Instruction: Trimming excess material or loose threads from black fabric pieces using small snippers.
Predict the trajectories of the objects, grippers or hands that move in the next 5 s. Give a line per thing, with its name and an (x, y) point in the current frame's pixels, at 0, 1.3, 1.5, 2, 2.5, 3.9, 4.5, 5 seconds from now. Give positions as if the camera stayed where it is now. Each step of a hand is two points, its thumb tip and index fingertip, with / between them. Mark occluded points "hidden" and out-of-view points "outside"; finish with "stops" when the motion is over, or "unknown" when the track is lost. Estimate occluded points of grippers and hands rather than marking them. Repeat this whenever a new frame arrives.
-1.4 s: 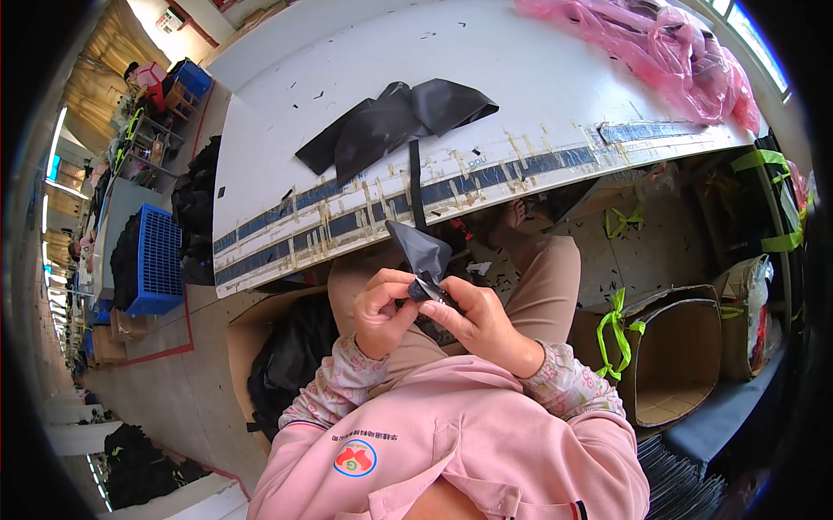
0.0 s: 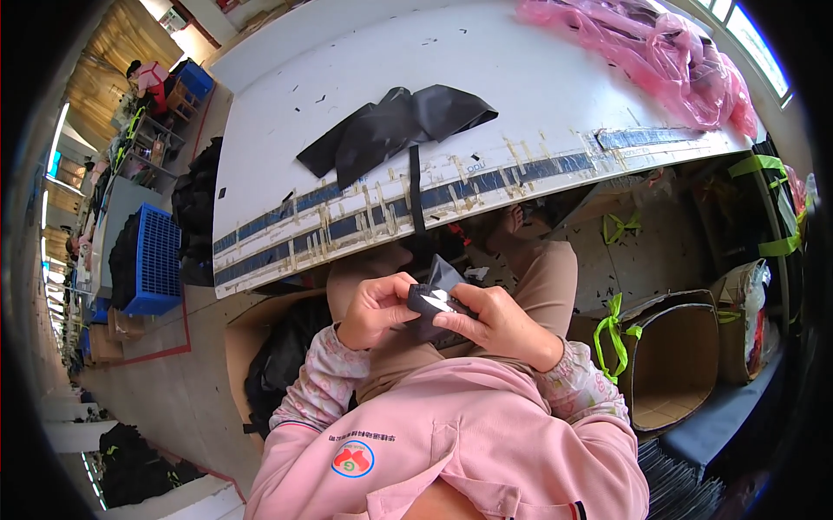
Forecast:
small metal thread snippers: (450, 304) (455, 310) (459, 310) (464, 326) (457, 335) (457, 301) (459, 303) (480, 263)
black fabric piece with strap: (439, 299) (449, 327) (451, 333) (444, 350) (444, 362) (442, 306) (444, 309) (385, 316)
left hand: (417, 312)/(417, 303) (428, 330)/(432, 323) (429, 332)/(433, 324) (417, 340)/(428, 336) (420, 352)/(428, 352) (433, 301)/(439, 292) (435, 305)/(439, 297) (331, 315)/(327, 311)
right hand: (440, 322)/(462, 316) (448, 330)/(472, 316) (454, 327)/(477, 317) (465, 349)/(475, 322) (460, 356)/(471, 333) (450, 319)/(473, 303) (451, 318)/(475, 306) (473, 278)/(489, 268)

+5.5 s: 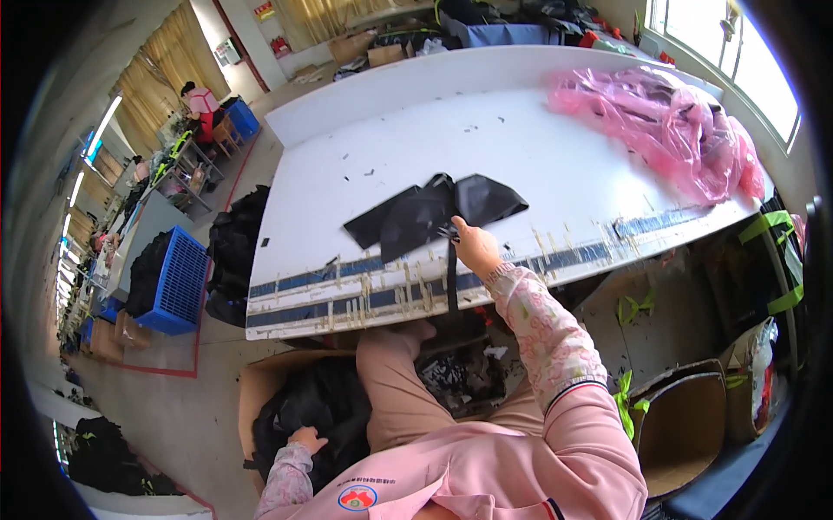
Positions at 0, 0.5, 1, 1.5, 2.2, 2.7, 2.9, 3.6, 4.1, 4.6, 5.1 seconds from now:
small metal thread snippers: (452, 234) (446, 280) (504, 315) (518, 316) (524, 355) (491, 351) (490, 350) (488, 349) (486, 338) (463, 361) (466, 363)
black fabric piece with strap: (449, 211) (424, 278) (416, 331) (440, 311) (469, 353) (460, 364) (457, 366) (460, 371) (460, 377) (455, 325) (461, 333)
left hand: (329, 447)/(316, 439) (421, 324)/(431, 317) (426, 358)/(435, 345) (433, 355)/(425, 319) (441, 345)/(434, 317) (439, 345)/(439, 334) (441, 350)/(446, 342) (448, 371)/(452, 360) (448, 369)/(448, 363) (438, 354)/(435, 346) (445, 363)/(444, 354)
right hand: (456, 242)/(458, 222) (446, 288)/(453, 282) (484, 311)/(490, 282) (491, 326)/(495, 303) (498, 343)/(501, 316) (466, 352)/(473, 342) (466, 356)/(473, 347) (462, 355)/(468, 349) (464, 348)/(470, 333) (457, 375)/(464, 383) (451, 376)/(469, 372)

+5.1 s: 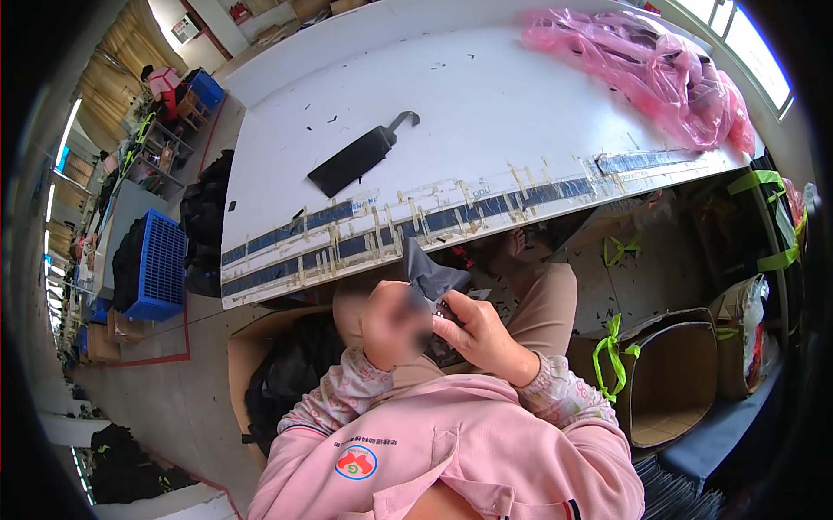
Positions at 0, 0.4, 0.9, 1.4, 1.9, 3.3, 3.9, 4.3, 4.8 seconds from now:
small metal thread snippers: (442, 309) (439, 306) (449, 303) (456, 315) (457, 318) (463, 351) (456, 358) (455, 359) (455, 319)
black fabric piece with strap: (429, 277) (432, 278) (432, 289) (443, 342) (448, 345) (442, 380) (437, 387) (434, 387) (440, 327)
left hand: (422, 311)/(419, 300) (425, 312)/(421, 304) (424, 314)/(425, 305) (422, 328)/(428, 320) (428, 337)/(436, 329) (420, 367)/(421, 366) (421, 376)/(420, 373) (421, 379)/(421, 375) (429, 315)/(435, 310)
right hand: (427, 325)/(447, 319) (431, 321)/(452, 322) (442, 318)/(455, 326) (449, 336)/(473, 324) (451, 339)/(474, 327) (465, 373)/(476, 352) (458, 378)/(466, 357) (457, 379)/(466, 359) (447, 338)/(466, 319)

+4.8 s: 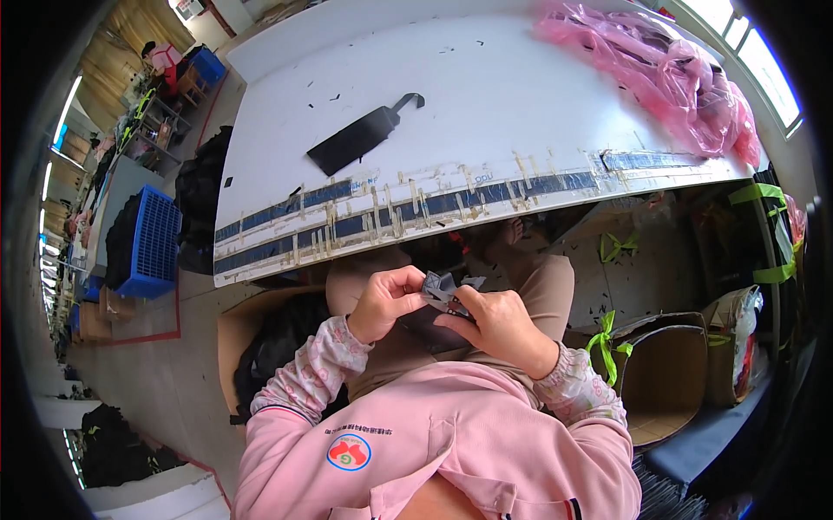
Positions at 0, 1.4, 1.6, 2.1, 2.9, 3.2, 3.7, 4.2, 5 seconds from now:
small metal thread snippers: (453, 304) (471, 282) (448, 281) (463, 301) (454, 235) (456, 229) (524, 214) (538, 212) (476, 283)
black fabric piece with strap: (353, 140) (353, 140) (353, 140) (352, 151) (432, 271) (435, 279) (451, 240) (451, 285) (426, 328)
left hand: (426, 299)/(432, 294) (311, 385)/(303, 375) (346, 259)/(343, 247) (353, 175)/(354, 177) (399, 334)/(426, 315) (411, 361)/(432, 350) (394, 262)/(386, 225) (427, 269)/(428, 250) (427, 288)/(428, 267)
right hand: (443, 324)/(464, 306) (464, 299)/(478, 286) (445, 297)/(458, 282) (475, 318)/(464, 305) (438, 237)/(439, 242) (436, 232)/(443, 239) (485, 224)/(497, 233) (517, 206)/(530, 198) (449, 292)/(455, 276)

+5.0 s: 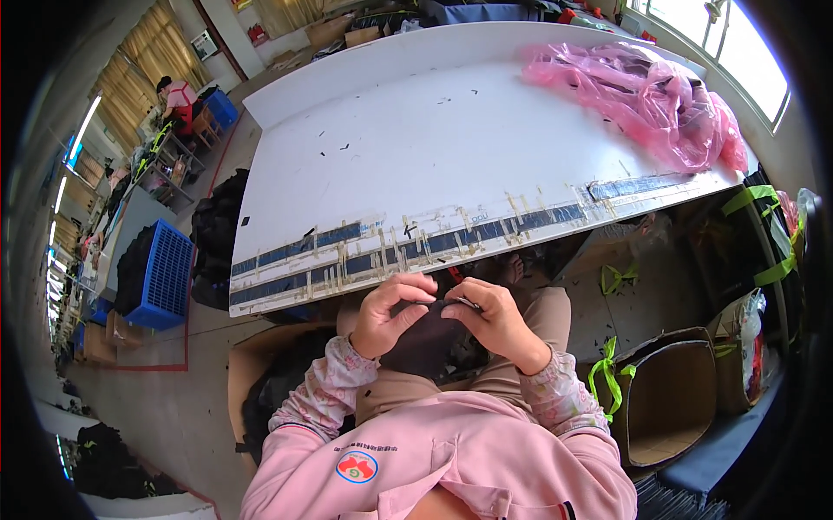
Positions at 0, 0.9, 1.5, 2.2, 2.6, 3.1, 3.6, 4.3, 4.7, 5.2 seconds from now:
small metal thread snippers: (471, 304) (472, 295) (473, 304) (440, 321) (440, 319) (443, 319) (458, 324) (461, 329) (460, 330) (468, 337)
black fabric piece with strap: (426, 335) (450, 343) (430, 305) (432, 282) (433, 286) (440, 287) (444, 329) (447, 337) (451, 342) (455, 355)
left hand: (428, 309)/(428, 291) (432, 330)/(437, 319) (420, 313)/(418, 302) (421, 316)/(418, 306) (425, 320)/(423, 312) (429, 327)/(427, 319) (423, 332)/(426, 325) (425, 335)/(432, 329) (432, 343)/(437, 336) (424, 347)/(436, 344)
right hand: (447, 313)/(453, 300) (447, 311)/(450, 302) (454, 310)/(459, 304) (427, 337)/(446, 334) (428, 334)/(451, 333) (432, 332)/(453, 335) (450, 338)/(466, 342) (450, 346)/(472, 336) (450, 345)/(473, 337) (462, 354)/(482, 343)

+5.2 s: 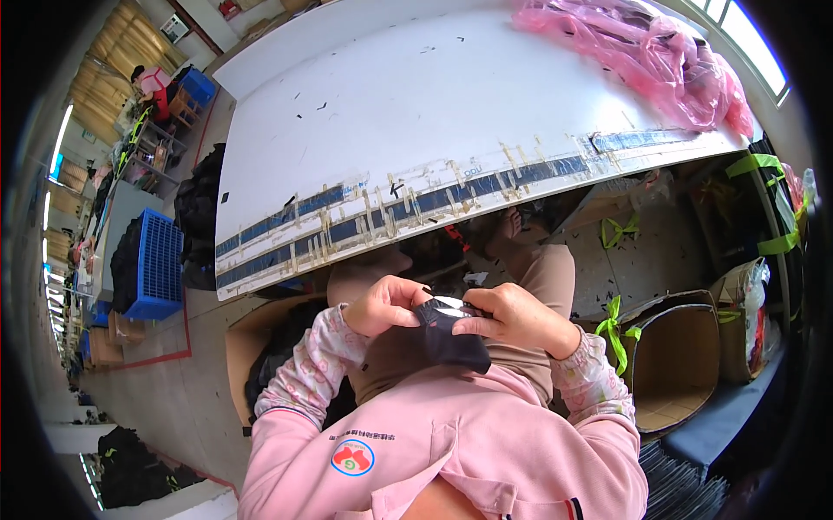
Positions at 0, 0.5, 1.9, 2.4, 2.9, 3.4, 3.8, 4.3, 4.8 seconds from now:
small metal thread snippers: (465, 309) (463, 324) (459, 326) (460, 302) (462, 313) (525, 200) (559, 144) (576, 148) (576, 148)
black fabric piece with strap: (450, 335) (439, 355) (438, 364) (441, 311) (444, 318) (347, 306) (353, 319) (377, 284) (498, 270)
left hand: (417, 323)/(430, 318) (414, 335)/(423, 333) (424, 343)/(432, 344) (433, 303)/(437, 294) (433, 313)/(434, 307) (292, 284)/(289, 271) (258, 311)/(259, 304) (303, 248)/(309, 236) (465, 234)/(478, 223)
right hand: (459, 330)/(480, 315) (462, 346)/(478, 324) (458, 347)/(479, 328) (447, 322)/(472, 308) (448, 328)/(476, 318) (508, 208)/(525, 203) (545, 150)/(558, 147) (621, 286)/(632, 281) (586, 388)/(587, 390)

